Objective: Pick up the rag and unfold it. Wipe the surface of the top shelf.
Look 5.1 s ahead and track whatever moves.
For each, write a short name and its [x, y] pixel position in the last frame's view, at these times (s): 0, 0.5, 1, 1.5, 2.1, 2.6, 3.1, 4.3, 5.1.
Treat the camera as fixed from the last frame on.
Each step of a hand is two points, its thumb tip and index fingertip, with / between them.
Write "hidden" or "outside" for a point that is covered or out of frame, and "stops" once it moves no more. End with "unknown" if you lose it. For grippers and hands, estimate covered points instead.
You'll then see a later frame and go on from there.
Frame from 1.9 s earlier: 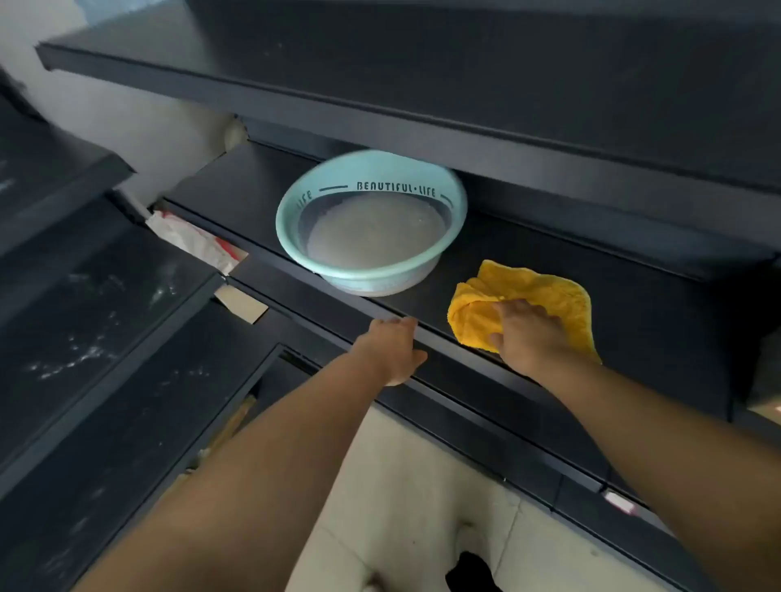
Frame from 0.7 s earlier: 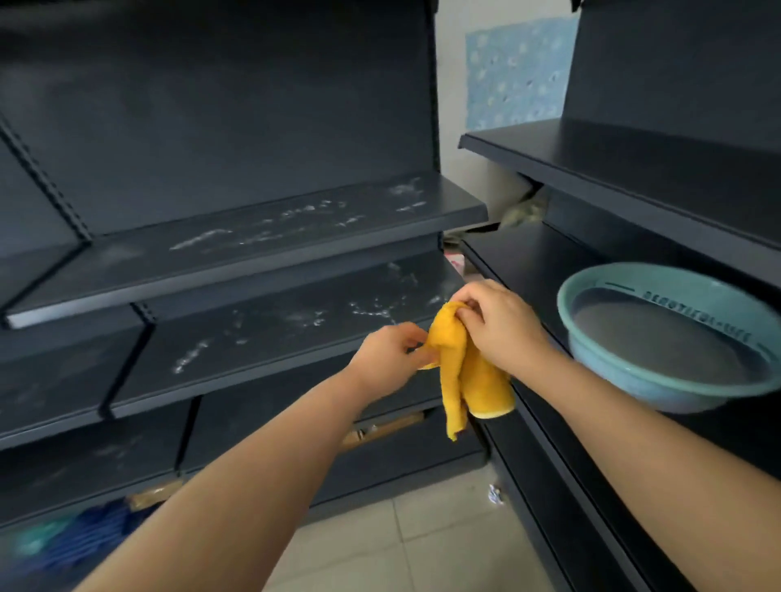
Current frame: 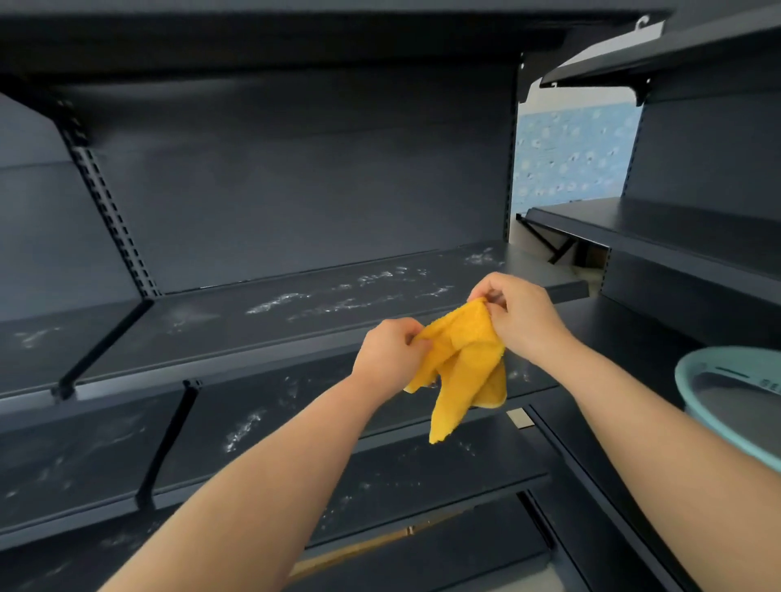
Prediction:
yellow cleaning rag: [461, 360] [437, 246] [430, 300] [433, 284] [447, 273] [465, 256] [491, 268] [487, 251] [494, 285]
left hand: [423, 339]/[428, 344] [394, 216]/[410, 208] [419, 298]/[409, 279] [414, 294]/[406, 299] [483, 272]/[468, 260] [495, 251]/[483, 245] [521, 267]/[515, 260] [514, 247]/[502, 243] [501, 259]/[499, 261]
right hand: [489, 302]/[471, 304] [473, 204]/[457, 204] [424, 280]/[417, 268] [418, 282]/[412, 276] [526, 270]/[521, 264] [541, 268]/[532, 267] [539, 271]/[537, 248] [555, 268]/[551, 253] [514, 252]/[507, 248]

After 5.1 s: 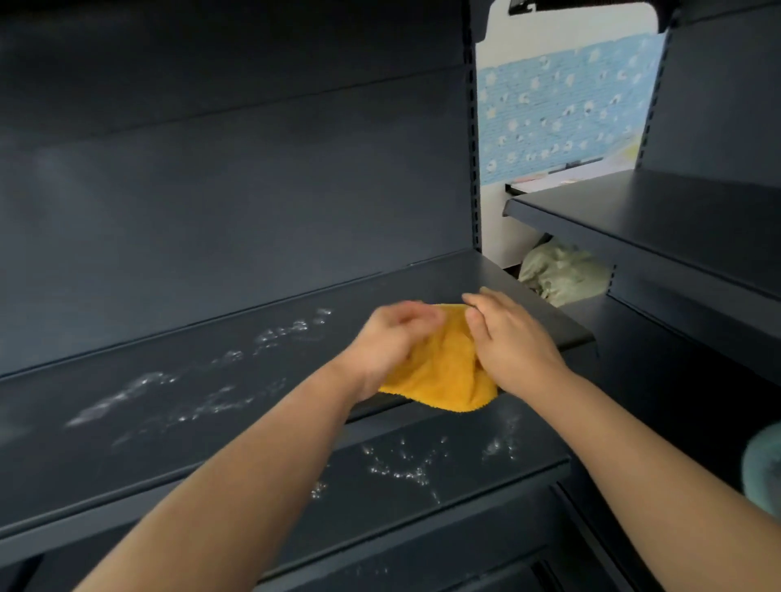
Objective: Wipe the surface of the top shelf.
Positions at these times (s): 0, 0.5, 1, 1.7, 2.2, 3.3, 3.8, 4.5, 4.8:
yellow cleaning rag: [442, 359] [390, 331] [361, 363] [390, 314] [334, 307] [207, 417] [146, 428] [200, 401] [195, 368]
left hand: [448, 318]/[449, 315] [289, 368]/[307, 352] [288, 377]/[293, 381] [295, 360]/[293, 345] [289, 363]/[289, 338] [55, 461]/[39, 441] [38, 488]/[31, 447] outside/[1, 473] outside
right hand: [471, 304]/[463, 289] [353, 340]/[361, 320] [318, 373]/[332, 360] [357, 313]/[370, 297] [303, 306]/[310, 300] [163, 427]/[183, 407] [90, 441]/[132, 424] [149, 405]/[186, 388] [159, 374]/[186, 359]

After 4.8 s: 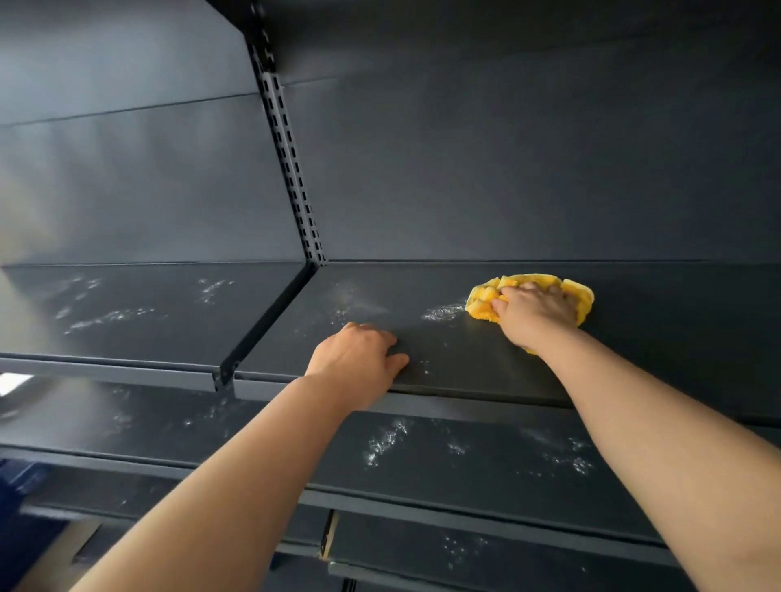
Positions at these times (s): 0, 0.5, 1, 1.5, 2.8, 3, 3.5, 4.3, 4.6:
yellow cleaning rag: [530, 304] [439, 306] [416, 335] [357, 345] [333, 292] [312, 309] [316, 342] [281, 348] [306, 322]
left hand: [403, 350]/[391, 342] [380, 347]/[345, 316] [368, 352]/[337, 310] [331, 327]/[327, 298] [358, 284]/[347, 278] [339, 301]/[332, 292] [365, 340]/[357, 316] [317, 343]/[316, 323] [339, 317]/[334, 300]
right hand: [504, 299]/[512, 293] [412, 304]/[412, 297] [385, 338]/[384, 329] [363, 307]/[352, 294] [427, 316]/[434, 313] [415, 316]/[433, 317] [454, 344]/[440, 333] [378, 344]/[362, 326] [391, 333]/[394, 321]

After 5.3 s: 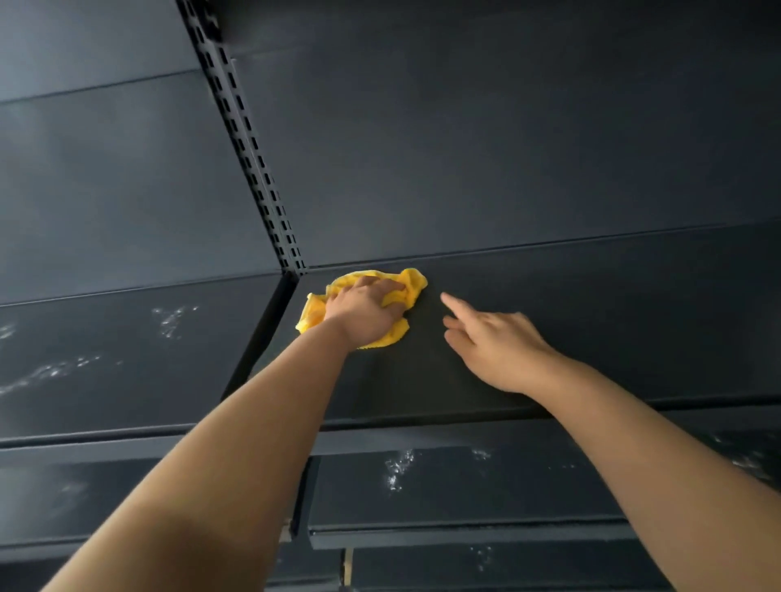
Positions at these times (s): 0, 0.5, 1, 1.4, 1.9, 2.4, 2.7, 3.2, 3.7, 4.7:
yellow cleaning rag: [364, 304] [364, 377] [360, 326] [371, 384] [305, 335] [399, 369] [278, 387] [170, 417] [180, 379] [193, 317]
left hand: [403, 301]/[398, 281] [397, 390]/[370, 330] [326, 279]/[337, 293] [387, 341]/[398, 326] [339, 330]/[326, 320] [425, 381]/[418, 352] [286, 398]/[289, 378] [192, 406]/[211, 380] [197, 372]/[212, 346] [207, 307]/[215, 294]
right hand: [446, 323]/[441, 286] [418, 357]/[406, 316] [440, 280]/[428, 254] [433, 318]/[410, 302] [508, 321]/[470, 309] [465, 323]/[432, 302] [370, 374]/[345, 357] [235, 406]/[252, 392] [219, 373]/[228, 367] [196, 332]/[202, 327]

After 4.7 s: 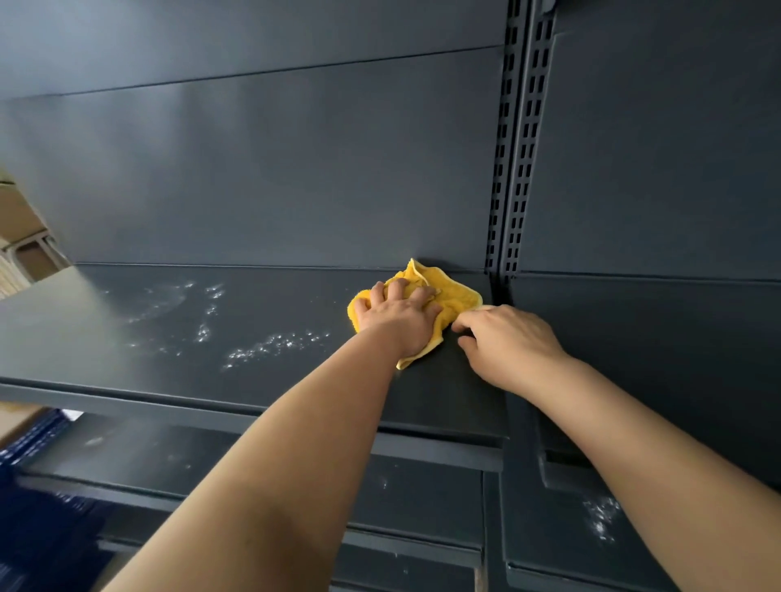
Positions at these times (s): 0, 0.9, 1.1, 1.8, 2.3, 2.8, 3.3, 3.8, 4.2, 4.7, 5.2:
yellow cleaning rag: [414, 308] [282, 297] [310, 313] [345, 389] [283, 367] [199, 356] [227, 310] [243, 285] [178, 311] [142, 338] [62, 349]
left hand: [439, 300]/[432, 286] [303, 293]/[304, 281] [333, 312]/[338, 295] [332, 349]/[315, 306] [122, 363]/[119, 356] [111, 336]/[126, 325] [131, 312]/[142, 306] [119, 300]/[121, 301] [119, 301]/[118, 304] [38, 351]/[56, 320] [11, 356]/[16, 320]
right hand: [458, 328]/[450, 322] [400, 323]/[401, 316] [404, 323]/[406, 301] [354, 362]/[367, 337] [223, 362]/[270, 323] [147, 355]/[191, 321] [192, 310]/[218, 287] [213, 281]/[230, 270] [146, 316]/[163, 300] [109, 334]/[137, 317] [22, 342]/[57, 325]

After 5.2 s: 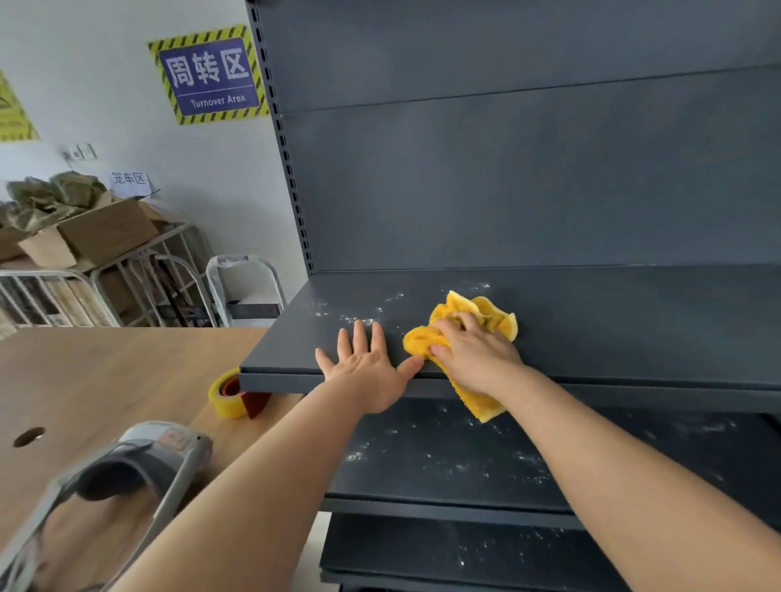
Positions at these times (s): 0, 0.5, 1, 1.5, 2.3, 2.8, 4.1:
yellow cleaning rag: [466, 344] [527, 343] [452, 340] [509, 316] [453, 299] [497, 329] [462, 305]
left hand: [421, 353]/[374, 321] [418, 353]/[376, 320] [422, 354]/[378, 321] [474, 343]/[427, 302] [481, 341]/[414, 304] [488, 346]/[429, 286] [507, 313]/[510, 295]
right hand: [433, 338]/[433, 323] [497, 333]/[499, 318] [427, 335]/[425, 317] [487, 313]/[482, 297] [439, 304]/[427, 290] [481, 342]/[464, 294] [539, 312]/[526, 305]

